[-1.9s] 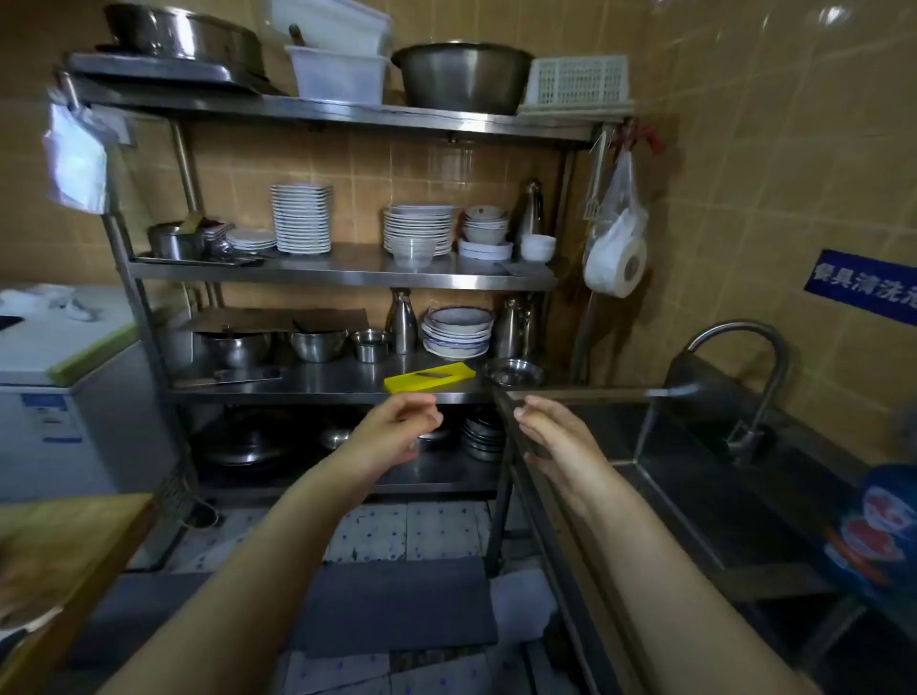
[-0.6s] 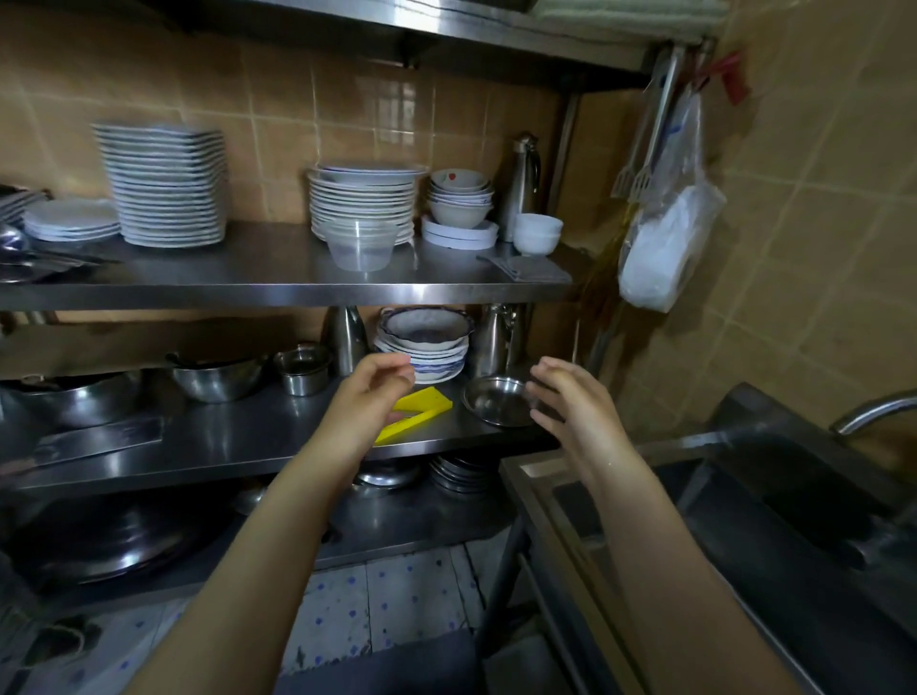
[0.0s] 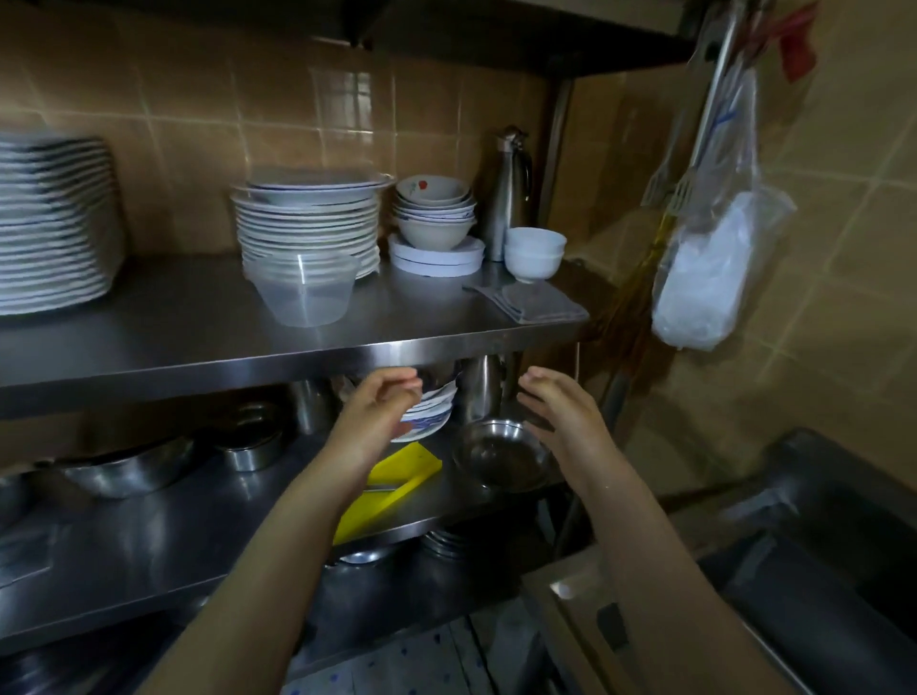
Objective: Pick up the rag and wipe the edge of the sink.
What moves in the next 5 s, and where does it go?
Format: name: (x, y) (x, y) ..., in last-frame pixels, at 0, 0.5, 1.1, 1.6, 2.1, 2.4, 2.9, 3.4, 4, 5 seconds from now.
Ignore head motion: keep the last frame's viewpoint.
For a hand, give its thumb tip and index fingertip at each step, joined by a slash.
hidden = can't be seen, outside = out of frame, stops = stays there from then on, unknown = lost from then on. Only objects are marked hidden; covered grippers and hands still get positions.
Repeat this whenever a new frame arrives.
gray cloth rag: (534, 301) (534, 301) (534, 301) (533, 303) (532, 295) (539, 284) (574, 297) (631, 423) (603, 577) (600, 630)
left hand: (416, 386)/(419, 373) (463, 308)/(467, 298) (500, 291)/(498, 279) (499, 289)/(496, 278) (500, 282)/(496, 271) (503, 273)/(499, 260) (541, 293)/(540, 274) (581, 391)/(586, 367) (566, 497)/(575, 470) (567, 544)/(580, 522)
right hand: (522, 375)/(525, 365) (536, 310)/(542, 308) (555, 287)/(571, 287) (545, 294)/(564, 304) (543, 288)/(554, 289) (556, 266)/(562, 265) (604, 283)/(614, 285) (674, 413)/(687, 419) (649, 570)/(650, 584) (638, 655)/(650, 662)

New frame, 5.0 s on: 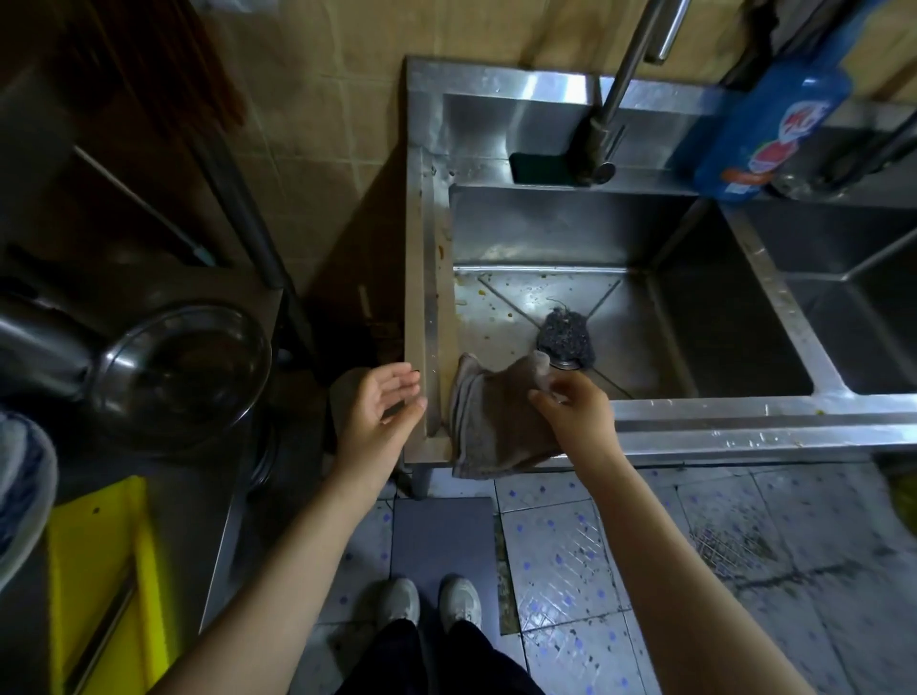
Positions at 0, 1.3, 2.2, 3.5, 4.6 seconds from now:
gray cloth rag: (500, 413) (466, 391) (446, 390) (431, 330) (444, 353)
left hand: (423, 397)/(414, 367) (413, 405)/(405, 384) (404, 386)/(403, 367) stops
right hand: (530, 391)/(538, 385) (450, 400)/(477, 368) (424, 406)/(432, 373) (413, 343)/(417, 314) (422, 364)/(434, 329)

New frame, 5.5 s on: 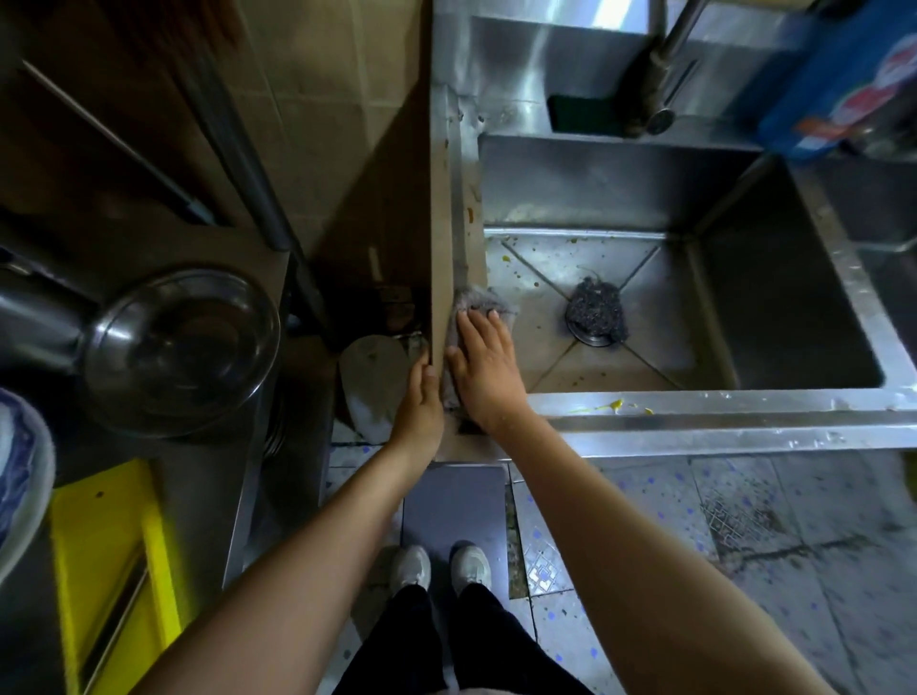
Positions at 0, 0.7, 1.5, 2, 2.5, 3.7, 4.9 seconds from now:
gray cloth rag: (476, 330) (471, 265) (472, 229) (467, 211) (470, 235) (461, 210) (467, 146)
left hand: (429, 364)/(430, 345) (420, 265)/(413, 255) (430, 261)/(426, 248) (431, 259)/(427, 242) (429, 264)/(425, 249) (427, 219)/(420, 214) (427, 166)/(429, 168)
right hand: (452, 342)/(464, 305) (454, 276)/(459, 244) (455, 239)/(458, 214) (450, 219)/(449, 194) (450, 253)/(454, 226) (450, 225)/(451, 203) (451, 153)/(454, 135)

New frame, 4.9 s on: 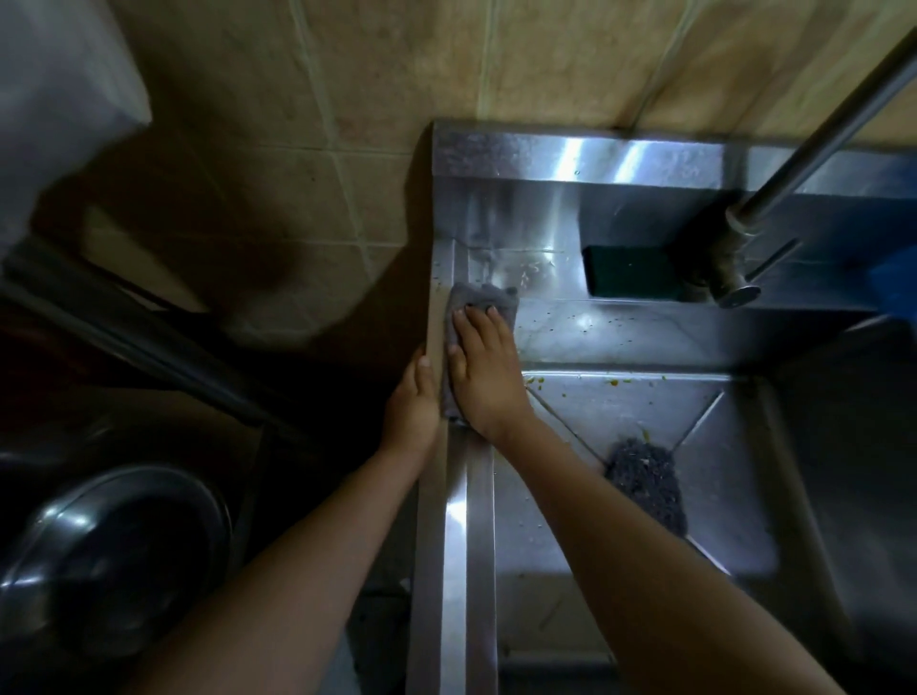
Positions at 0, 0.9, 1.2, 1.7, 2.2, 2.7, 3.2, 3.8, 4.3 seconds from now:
gray cloth rag: (476, 327) (476, 276) (475, 319) (474, 278) (481, 321) (483, 351) (529, 369) (562, 270) (553, 263)
left hand: (424, 358)/(429, 345) (423, 358)/(421, 347) (424, 357)/(436, 345) (420, 358)/(418, 345) (423, 355)/(430, 341) (423, 354)/(418, 338) (448, 323)/(419, 298) (493, 275)/(481, 260) (479, 286)/(480, 256)
right hand: (454, 341)/(460, 309) (457, 286)/(461, 257) (449, 335)/(455, 297) (456, 288)/(461, 258) (459, 330)/(468, 296) (466, 353)/(486, 321) (529, 359)/(546, 324) (542, 281)/(559, 246) (523, 288)/(529, 265)

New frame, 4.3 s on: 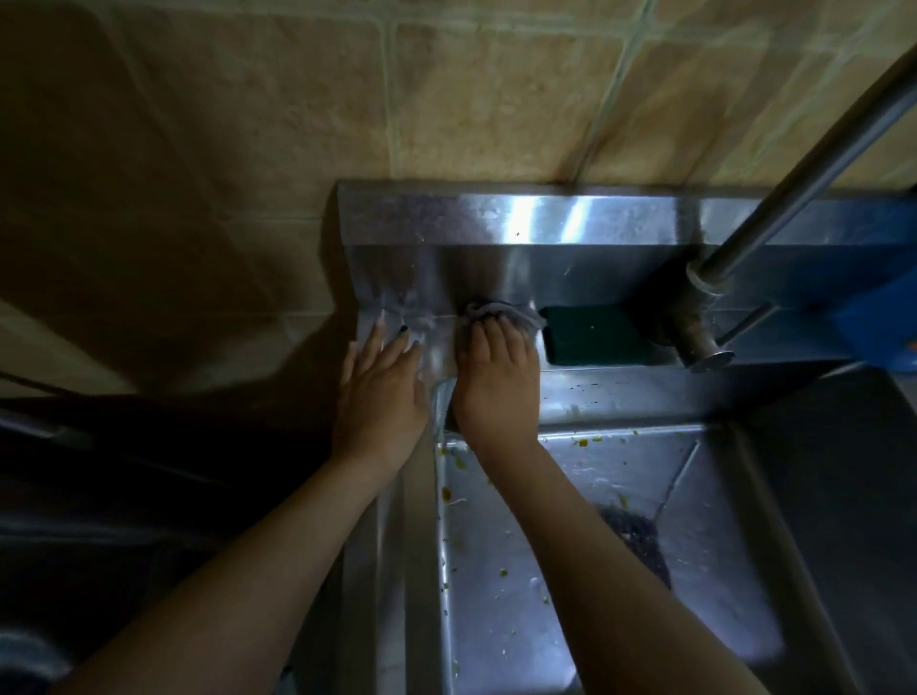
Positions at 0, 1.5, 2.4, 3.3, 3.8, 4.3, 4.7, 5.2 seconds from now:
gray cloth rag: (500, 330) (481, 334) (419, 296) (402, 285) (405, 314) (408, 319) (517, 349) (551, 311)
left hand: (415, 363)/(416, 325) (396, 350)/(377, 312) (354, 303)/(348, 302) (363, 299)/(366, 300) (368, 304)/(360, 310) (373, 297)/(358, 310) (422, 306)/(413, 319) (492, 291)/(486, 318)
right hand: (468, 361)/(474, 332) (448, 360)/(464, 322) (417, 259)/(436, 271) (394, 257)/(415, 280) (403, 272)/(422, 299) (406, 282)/(425, 306) (541, 288)/(550, 320) (570, 252)/(587, 284)

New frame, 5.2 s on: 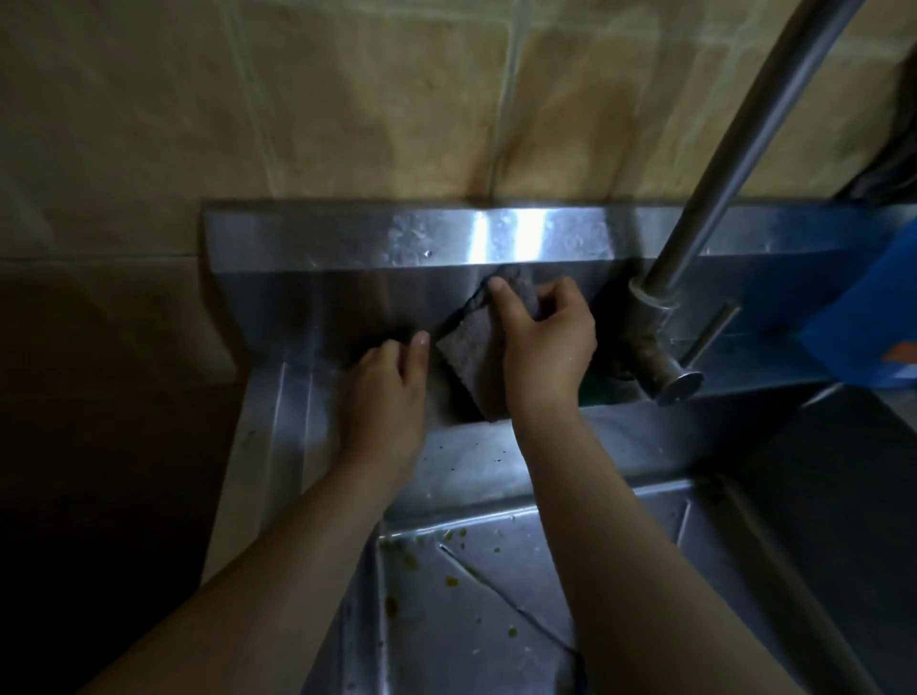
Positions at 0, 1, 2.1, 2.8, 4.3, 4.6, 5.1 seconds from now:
gray cloth rag: (484, 347) (507, 362) (560, 485) hidden hidden hidden hidden
left hand: (414, 330)/(414, 368) (437, 340)/(427, 370) (434, 391)/(438, 418) unknown
right hand: (497, 278)/(520, 310) (540, 309)/(554, 328) (612, 364)/(600, 383) unknown

